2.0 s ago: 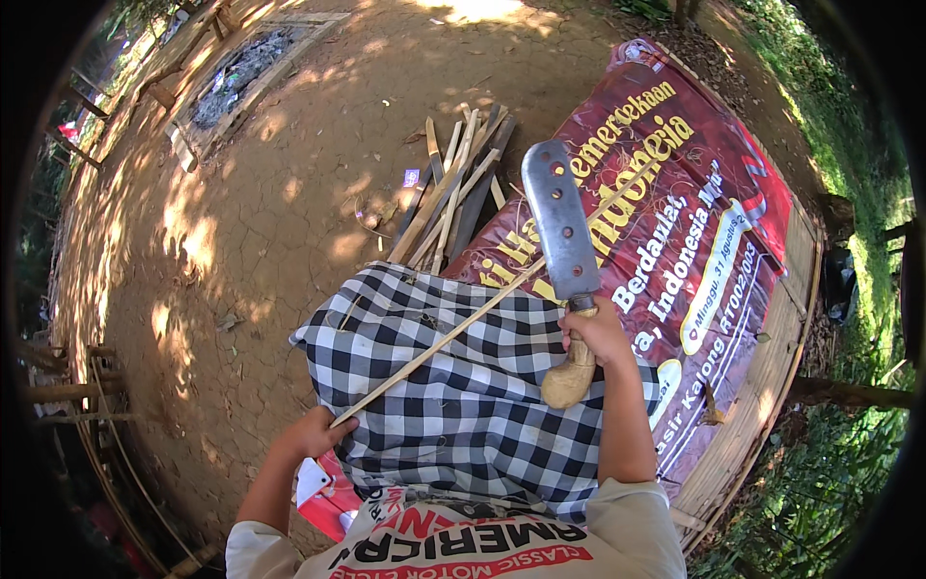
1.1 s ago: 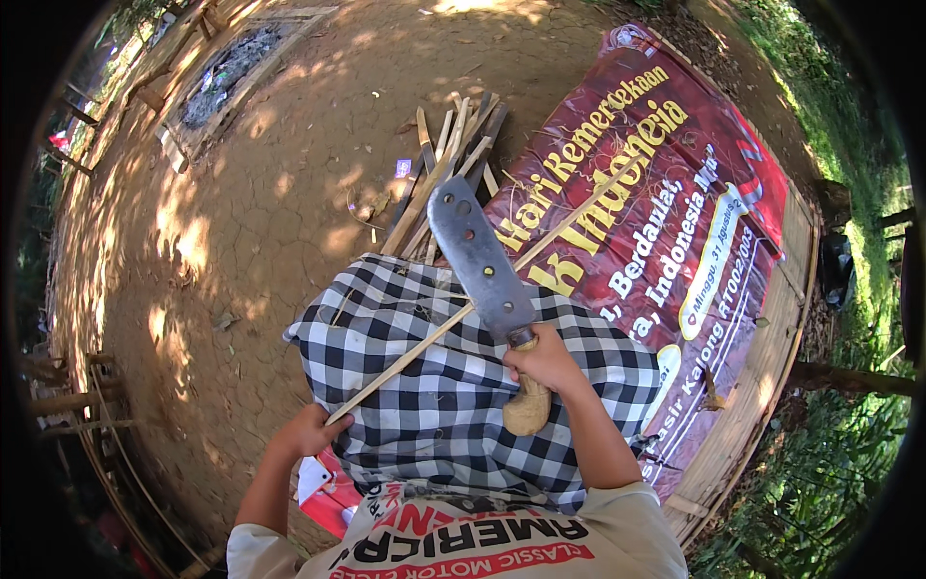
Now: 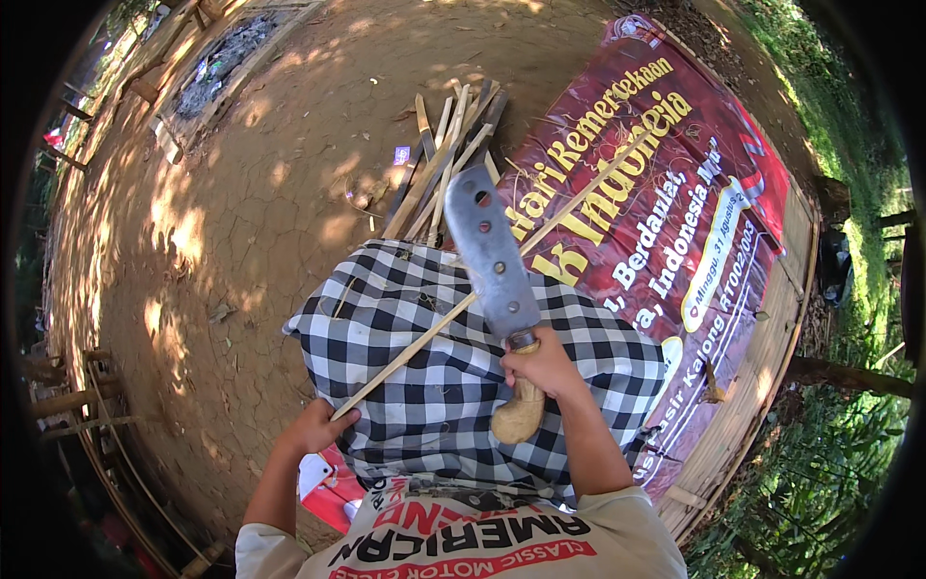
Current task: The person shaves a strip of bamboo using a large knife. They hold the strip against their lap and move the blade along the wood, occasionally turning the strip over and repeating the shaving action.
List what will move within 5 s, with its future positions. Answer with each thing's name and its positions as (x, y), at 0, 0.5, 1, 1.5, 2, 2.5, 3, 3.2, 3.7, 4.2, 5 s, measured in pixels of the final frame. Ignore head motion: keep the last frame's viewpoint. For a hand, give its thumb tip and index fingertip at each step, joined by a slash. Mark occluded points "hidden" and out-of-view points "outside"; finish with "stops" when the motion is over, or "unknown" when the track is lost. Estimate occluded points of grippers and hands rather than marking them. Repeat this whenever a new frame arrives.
large cleaver knife with wooden handle: (503, 289) (502, 290) (488, 304) (514, 285) (488, 312) (475, 319) (490, 306) (525, 287) (470, 329) (459, 338) (481, 326)
right hand: (503, 364)/(503, 356) (505, 366)/(508, 353) (507, 379)/(508, 368) (506, 367)/(511, 355) (500, 388)/(502, 375) (488, 389)/(492, 379) (497, 383)/(501, 371) (506, 366)/(511, 356) (485, 408)/(485, 392) (478, 407)/(478, 396) (485, 393)/(489, 385)

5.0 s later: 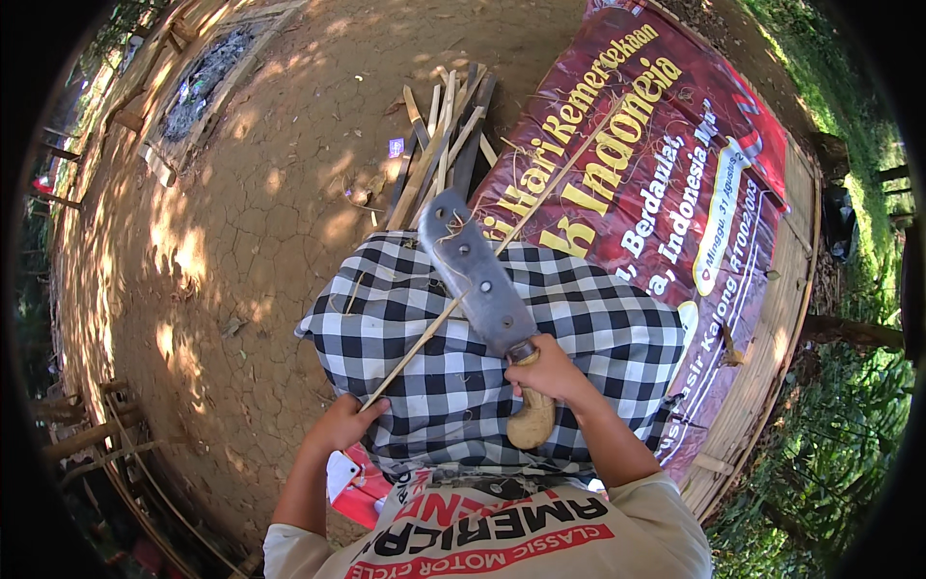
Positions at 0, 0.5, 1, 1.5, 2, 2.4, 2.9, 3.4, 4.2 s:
large cleaver knife with wooden handle: (495, 307) (479, 319) (471, 329) (477, 315) (467, 327) (509, 285) (468, 332) (469, 334) (445, 355)
left hand: (384, 404)/(363, 428) (384, 405)/(364, 428) (385, 407)/(365, 430) (387, 404)/(365, 431) (387, 405)/(365, 429) (389, 406)/(369, 426) (394, 419)/(372, 425) (395, 421)/(373, 422) (398, 421)/(381, 415)
right hand: (506, 375)/(509, 366) (508, 388)/(505, 375) (501, 391)/(501, 382) (501, 386)/(502, 374) (501, 394)/(500, 386) (504, 364)/(509, 354) (500, 399)/(498, 389) (501, 400)/(500, 393) (486, 413)/(486, 404)

